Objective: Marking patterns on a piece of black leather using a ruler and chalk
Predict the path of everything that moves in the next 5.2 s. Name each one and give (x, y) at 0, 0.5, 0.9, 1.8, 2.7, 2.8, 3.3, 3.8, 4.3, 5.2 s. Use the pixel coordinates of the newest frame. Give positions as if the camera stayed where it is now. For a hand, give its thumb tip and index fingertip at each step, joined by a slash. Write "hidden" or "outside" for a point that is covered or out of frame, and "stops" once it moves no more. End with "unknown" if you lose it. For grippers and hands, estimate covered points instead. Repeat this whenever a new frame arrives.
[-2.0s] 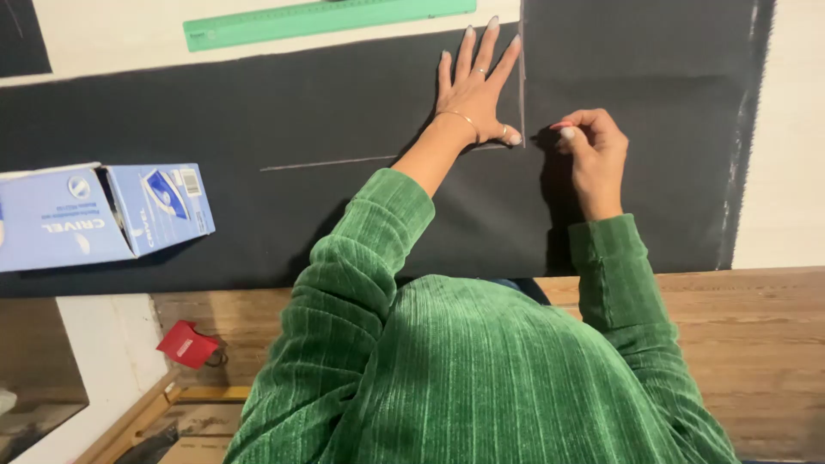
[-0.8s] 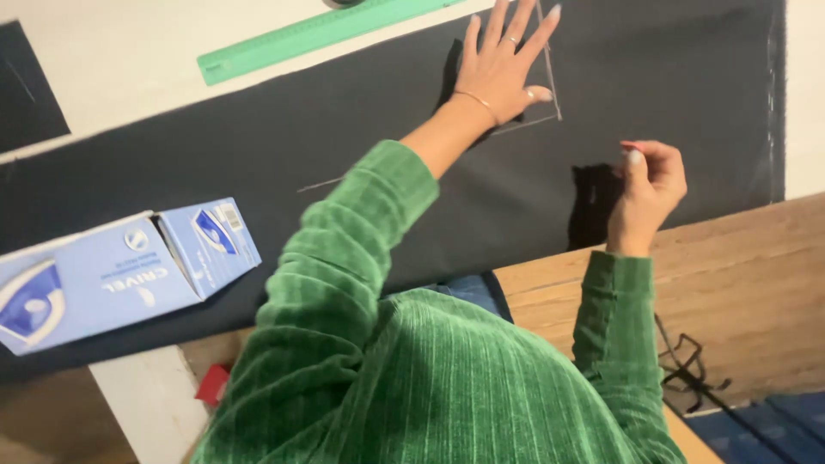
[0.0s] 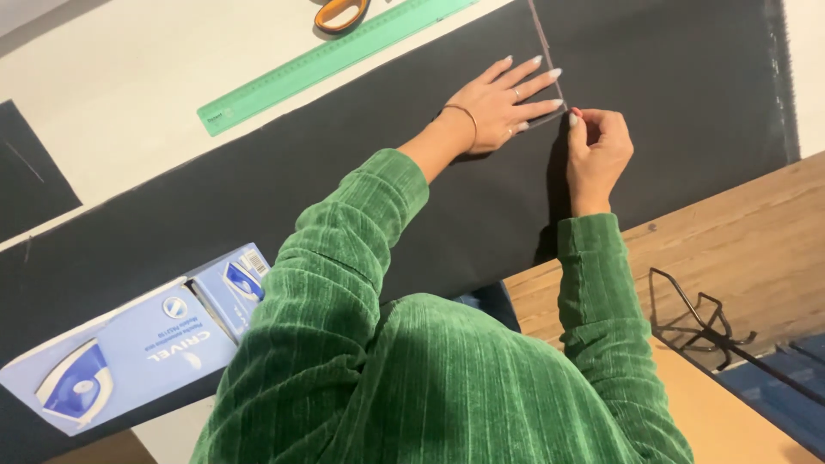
red tailor's chalk: (575, 112) (569, 116) (533, 132) (478, 154) (537, 179) (527, 184) (494, 152) (447, 171) stops
left hand: (524, 127)/(558, 103) (517, 126)/(555, 105) (519, 125)/(554, 107) (499, 116)/(550, 107) (501, 147)/(544, 106) (461, 164)/(498, 116) (434, 157)/(470, 139) (430, 160)/(468, 139) (431, 162)/(467, 146) (414, 159)/(464, 146)
right hand: (579, 116)/(577, 118) (572, 120)/(571, 120) (537, 133)/(537, 135) (479, 157)/(482, 160) (542, 183)/(541, 183) (531, 189)/(530, 188) (495, 154)/(496, 157) (449, 173)/(451, 176) (443, 173)/(450, 184) (445, 172)/(452, 186)

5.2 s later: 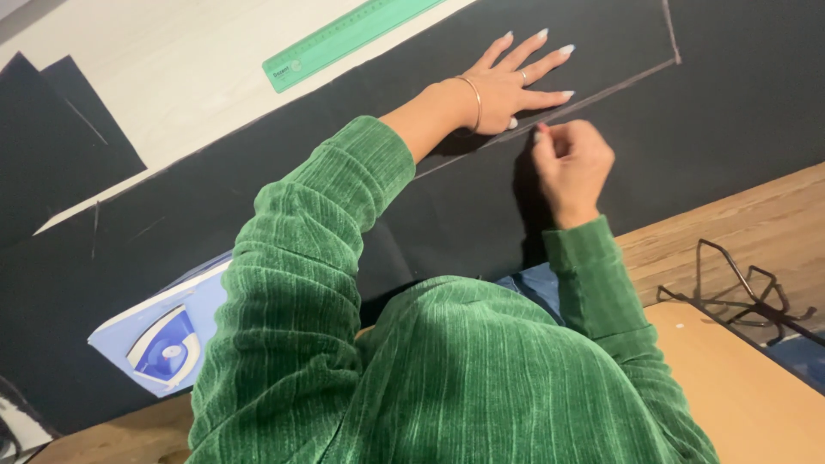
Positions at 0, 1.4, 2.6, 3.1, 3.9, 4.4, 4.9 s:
red tailor's chalk: (541, 128) (545, 176) (462, 154) (374, 195) (481, 147) (373, 196) (387, 188)
left hand: (505, 114)/(565, 98) (459, 119)/(535, 56) (379, 175)/(457, 137) stops
right hand: (543, 128)/(550, 144) (551, 181)/(551, 177) (466, 154)/(470, 158) (377, 200)/(383, 199) (482, 150)/(484, 160) (374, 201)/(379, 204) (387, 190)/(393, 198)

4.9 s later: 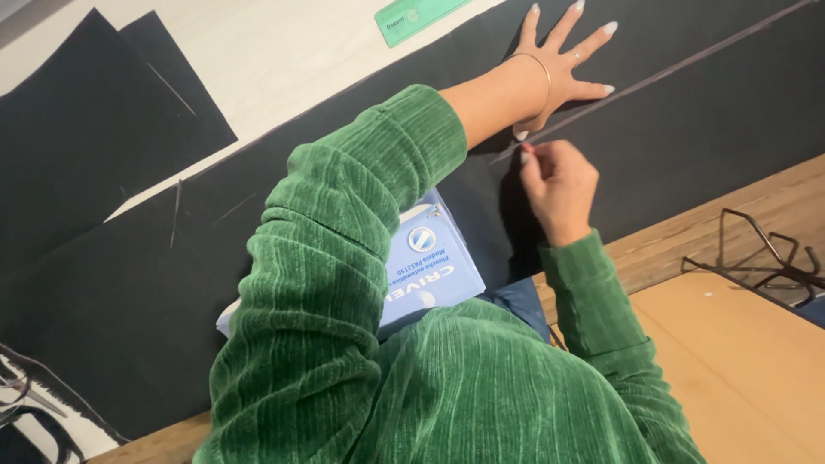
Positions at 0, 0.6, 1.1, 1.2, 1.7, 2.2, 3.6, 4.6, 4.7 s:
red tailor's chalk: (527, 148) (508, 161) (491, 136) (494, 145) (492, 140) (487, 129) (463, 77) stops
left hand: (514, 133)/(609, 91) (501, 128)/(583, 73) (487, 117)/(560, 78) (487, 121)/(561, 75) (488, 120)/(558, 76) (487, 89)/(552, 67) (460, 47)/outside (455, 57)/outside (453, 51)/outside
right hand: (528, 150)/(533, 159) (508, 162)/(513, 168) (495, 138)/(503, 151) (497, 147)/(510, 167) (498, 142)/(511, 159) (492, 135)/(509, 147) (468, 78)/(488, 94) stops

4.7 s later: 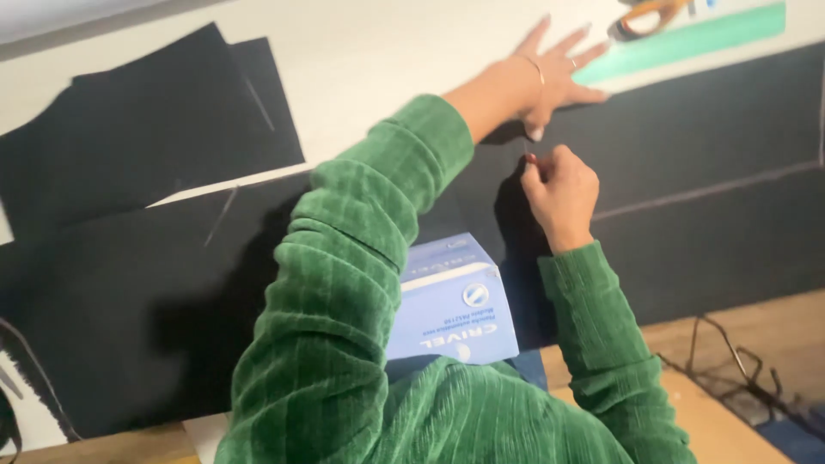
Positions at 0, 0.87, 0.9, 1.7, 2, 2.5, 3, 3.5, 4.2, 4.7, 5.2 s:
red tailor's chalk: (530, 159) (529, 123) (530, 123) (628, 257) (692, 299) outside outside outside (658, 227) (644, 209) (644, 209)
blue Crivel iron box: (441, 303) (441, 303) (441, 303) (441, 303) (441, 303) (441, 303) (441, 303) (441, 303) (441, 303) (390, 298) (436, 281)
left hand: (532, 141)/(607, 100) (539, 104)/(609, 104) (535, 100)/(609, 105) (576, 107)/(613, 106) (604, 117)/(627, 108) (660, 134)/(665, 118) (651, 158)/(655, 99) (665, 164)/(685, 119) outside (294, 410)/(283, 368) (306, 417)/(320, 296)
right hand: (531, 160)/(551, 177) (532, 127)/(544, 138) (532, 127)/(544, 136) (638, 267)/(646, 288) (710, 312)/(715, 332) outside outside outside (679, 254)/(688, 245) (552, 375)/(557, 307) (534, 367)/(552, 283)

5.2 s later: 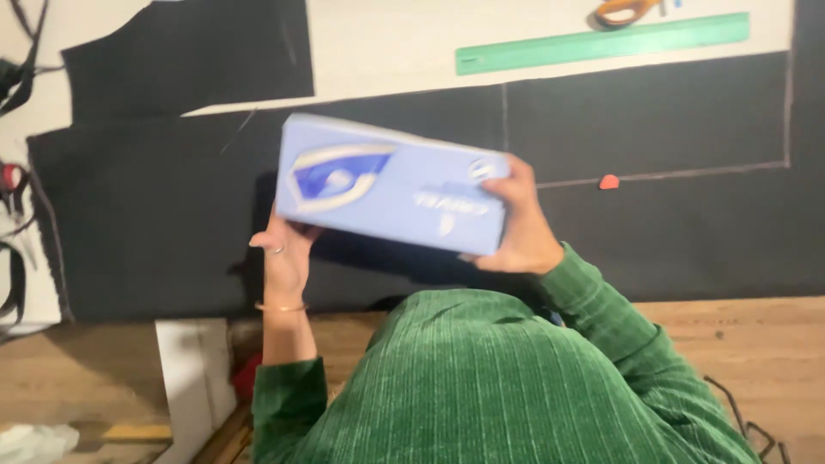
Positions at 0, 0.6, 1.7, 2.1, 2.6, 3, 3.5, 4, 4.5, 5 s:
red tailor's chalk: (608, 182) (608, 182) (617, 190) (614, 190) (625, 203) (509, 205) (499, 201) stops
blue Crivel iron box: (393, 184) outside (807, 184) (807, 184) (807, 184) (807, 184) (807, 184) hidden hidden hidden
rectangular black leather template: (647, 122) (647, 122) (650, 122) (650, 124) (401, 169) (391, 154) (390, 148) stops
left hand: (247, 241)/(290, 172) (535, 201)/(556, 157) (528, 105)/(513, 64) (542, 94)/(538, 80) (293, 160)/(273, 169) (275, 153)/(260, 147) (272, 140)/(258, 134) (265, 145)/(234, 122) stops
right hand: (463, 266)/(485, 179) outside (614, 187)/(639, 174) (608, 191)/(628, 186) (618, 199)/(627, 198) (501, 203)/(509, 198) (489, 197)/(498, 193) stops

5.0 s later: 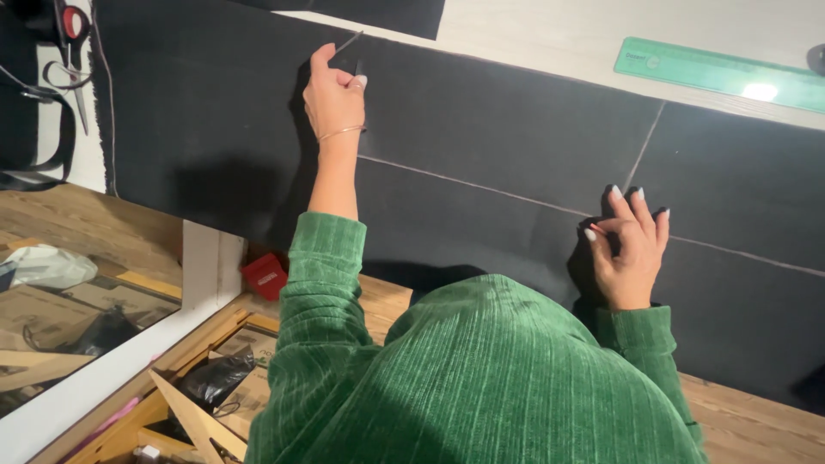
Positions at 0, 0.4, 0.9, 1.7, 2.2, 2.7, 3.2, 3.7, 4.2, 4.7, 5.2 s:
red tailor's chalk: (594, 227) (600, 226) (630, 233) (597, 263) (729, 245) (741, 228) (741, 225) (659, 248) (673, 254) (693, 255) (677, 237)
left hand: (357, 81)/(331, 47) (360, 84)/(338, 49) (368, 83)/(343, 48) (434, 208)/(424, 170) (372, 155)/(350, 128) (357, 96)/(347, 82) (349, 103)/(339, 89) (339, 120)/(330, 106) (344, 119)/(336, 103) (350, 120)/(342, 105) (344, 122)/(335, 107)
right hand: (591, 231)/(600, 230) (596, 230)/(602, 229) (627, 235)/(631, 233) (590, 264)/(600, 262) (745, 244)/(730, 240) (744, 224)/(739, 231) (744, 223)/(735, 229) (664, 248)/(658, 250) (681, 250)/(663, 256) (702, 252)/(687, 256) (689, 235)/(681, 240)

